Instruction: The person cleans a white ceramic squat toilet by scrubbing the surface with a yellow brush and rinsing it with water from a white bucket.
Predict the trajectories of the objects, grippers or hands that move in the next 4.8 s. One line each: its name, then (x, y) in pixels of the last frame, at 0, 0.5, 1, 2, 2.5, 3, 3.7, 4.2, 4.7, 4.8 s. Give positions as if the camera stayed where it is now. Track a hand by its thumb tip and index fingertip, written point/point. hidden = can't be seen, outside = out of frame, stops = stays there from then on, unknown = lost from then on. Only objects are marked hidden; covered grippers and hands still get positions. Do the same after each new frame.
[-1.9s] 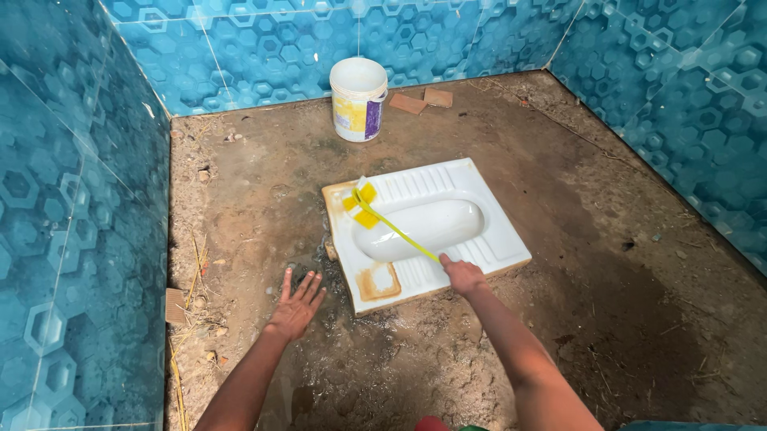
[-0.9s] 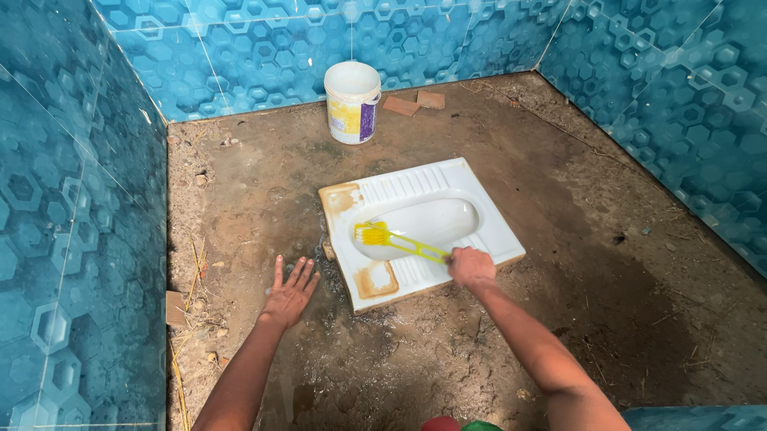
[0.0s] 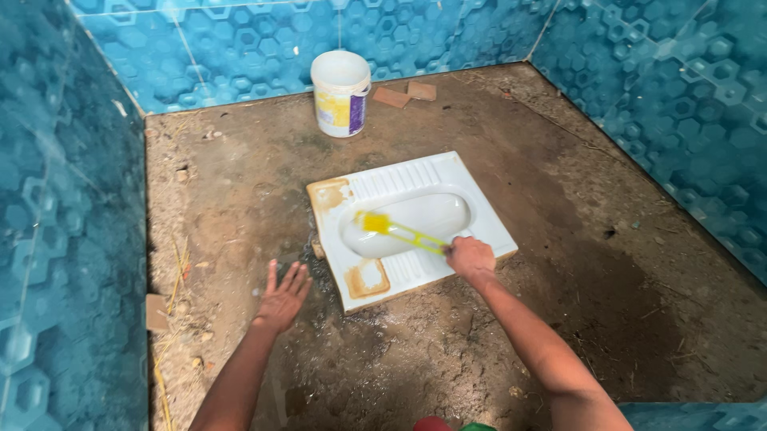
yellow toilet brush: (405, 233) (428, 226) (458, 220) (434, 227) (413, 223) (386, 211) (383, 216) (335, 220) (377, 210) (371, 216)
left hand: (281, 303)/(311, 274) (277, 297)/(308, 271) (271, 306)/(291, 273) (265, 303)/(285, 272) (268, 305)/(288, 275) (273, 310)/(293, 277) (275, 308)/(294, 277) (270, 307)/(291, 277) (260, 311)/(282, 282) (258, 309)/(280, 282)
right hand: (442, 251)/(456, 260) (468, 242)/(483, 247) (494, 239)/(508, 242) (465, 245)/(478, 252) (447, 225)/(461, 219) (428, 226)/(425, 218) (441, 227)/(440, 221) (385, 261)/(363, 232) (410, 260)/(404, 236) (409, 273)/(400, 248)

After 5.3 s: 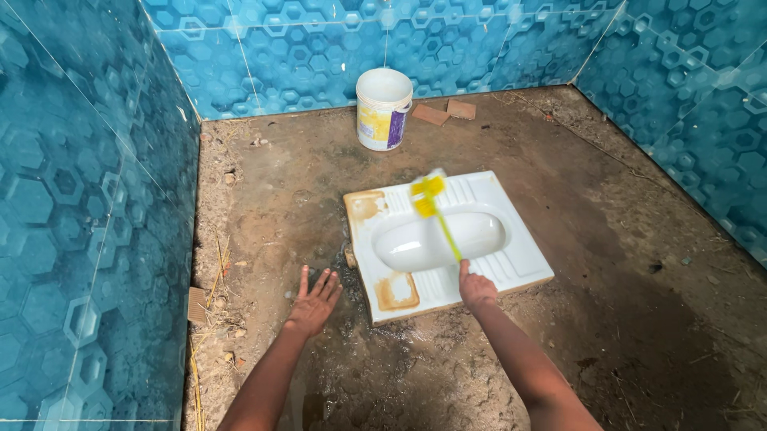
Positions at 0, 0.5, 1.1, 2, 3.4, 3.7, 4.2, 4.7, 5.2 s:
yellow toilet brush: (445, 225) (396, 241) (497, 224) (425, 235) (405, 235) (458, 225) (457, 224) (403, 227) (476, 223)
left hand: (312, 309)/(339, 283) (309, 316)/(332, 290) (311, 325)/(332, 294) (335, 302)/(361, 279) (324, 321)/(343, 288) (324, 318)/(345, 287) (316, 318)/(333, 288) stops
right hand: (472, 284)/(469, 261) (446, 298)/(432, 274) (508, 274)/(510, 256) (476, 294)/(461, 272) (453, 292)/(435, 267) (485, 282)/(474, 254) (476, 284)/(475, 262) (454, 275)/(441, 251) (474, 279)/(487, 252)

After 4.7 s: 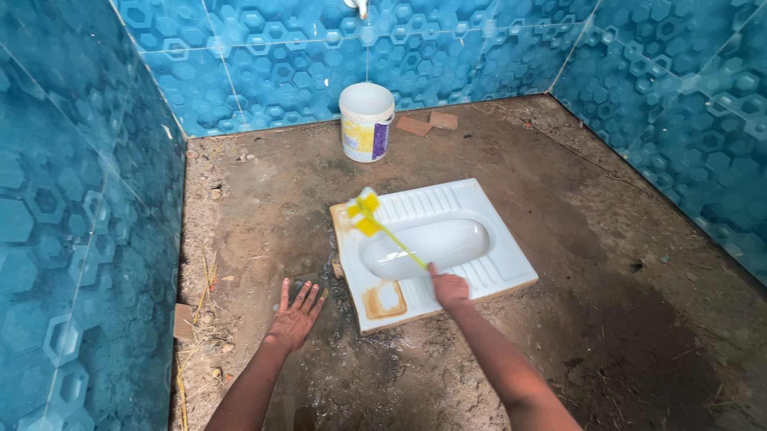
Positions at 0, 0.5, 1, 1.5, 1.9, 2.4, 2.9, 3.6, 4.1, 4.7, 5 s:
yellow toilet brush: (392, 236) (464, 229) (392, 237) (455, 228) (378, 246) (471, 229) (377, 254) (391, 243) (473, 229) (408, 233) (482, 227)
left hand: (300, 328)/(320, 296) (301, 329)/(321, 301) (315, 325)/(338, 294) (294, 332)/(314, 303) (301, 324)/(327, 297) (294, 327)/(317, 298) (317, 325)/(336, 291) (304, 319)/(330, 291) (302, 331)/(322, 301) (315, 328)/(338, 295) (306, 332)/(326, 297)
right hand: (444, 282)/(430, 259) (464, 285)/(476, 258) (448, 292)/(414, 267) (468, 283)/(463, 254) (429, 297)/(401, 270) (479, 283)/(474, 252) (441, 305)/(408, 283) (457, 294)/(422, 271) (490, 285)/(481, 255) (461, 285)/(432, 260) (490, 280)/(483, 249)

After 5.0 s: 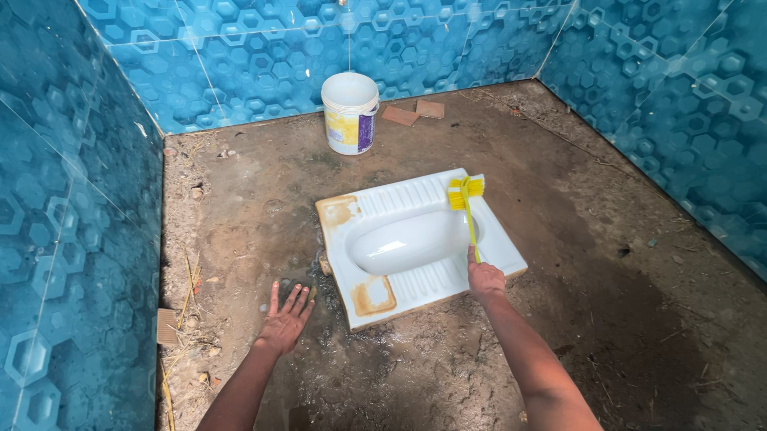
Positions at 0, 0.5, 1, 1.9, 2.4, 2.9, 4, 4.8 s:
yellow toilet brush: (470, 220) (369, 242) (466, 219) (422, 225) (404, 232) (428, 221) (415, 225) (367, 236)
left hand: (293, 334)/(313, 297) (301, 322)/(328, 292) (291, 335)/(309, 299) (297, 330)/(316, 296) (297, 335)/(313, 299) (295, 338)/(312, 296) (291, 335)/(309, 299) (282, 336)/(301, 302)
right hand: (479, 273)/(471, 243) (434, 293)/(396, 271) (479, 273)/(469, 241) (463, 283)/(438, 254) (449, 288)/(424, 261) (464, 278)/(441, 250) (461, 279)/(434, 253) (427, 285)/(395, 263)

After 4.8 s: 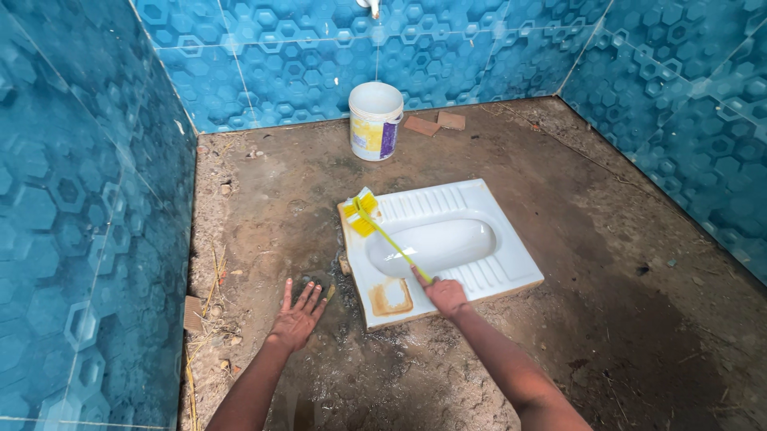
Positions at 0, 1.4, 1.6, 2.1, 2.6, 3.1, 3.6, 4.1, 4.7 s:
yellow toilet brush: (388, 238) (399, 241) (438, 229) (412, 238) (442, 231) (436, 234) (424, 232) (430, 233) (458, 231)
left hand: (303, 329)/(322, 298) (321, 325)/(343, 295) (314, 330)/(332, 297) (318, 329)/(335, 295) (316, 332)/(333, 297) (318, 326)/(337, 296) (318, 322)/(339, 295) (315, 328)/(334, 296) (302, 326)/(325, 296)
right hand: (444, 289)/(414, 266) (456, 289)/(430, 266) (479, 286)/(459, 256) (456, 297)/(435, 268) (482, 291)/(467, 257) (467, 294)/(455, 262) (466, 287)/(446, 256) (469, 292)/(452, 263) (486, 286)/(475, 254)

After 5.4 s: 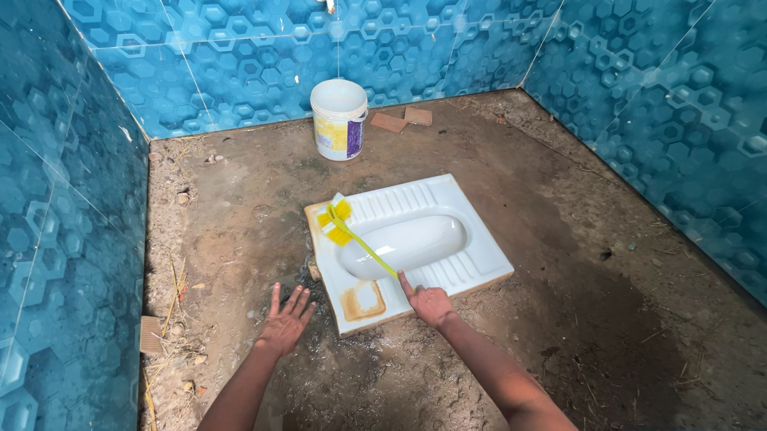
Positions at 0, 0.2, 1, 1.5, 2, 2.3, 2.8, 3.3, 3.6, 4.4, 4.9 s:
yellow toilet brush: (363, 244) (380, 242) (383, 234) (415, 232) (453, 239) (488, 210) (470, 424) outside outside outside hidden
left hand: (294, 339)/(312, 302) (293, 343)/(311, 303) (265, 349)/(289, 317) (306, 334)/(332, 299) (361, 273)/(352, 230) (407, 270)/(376, 208) outside outside outside unknown
right hand: (428, 298)/(403, 271) (440, 288)/(414, 263) (428, 289)/(413, 259) (457, 291)/(442, 261) (464, 309)/(469, 276) (498, 274)/(501, 233) outside outside outside outside unknown

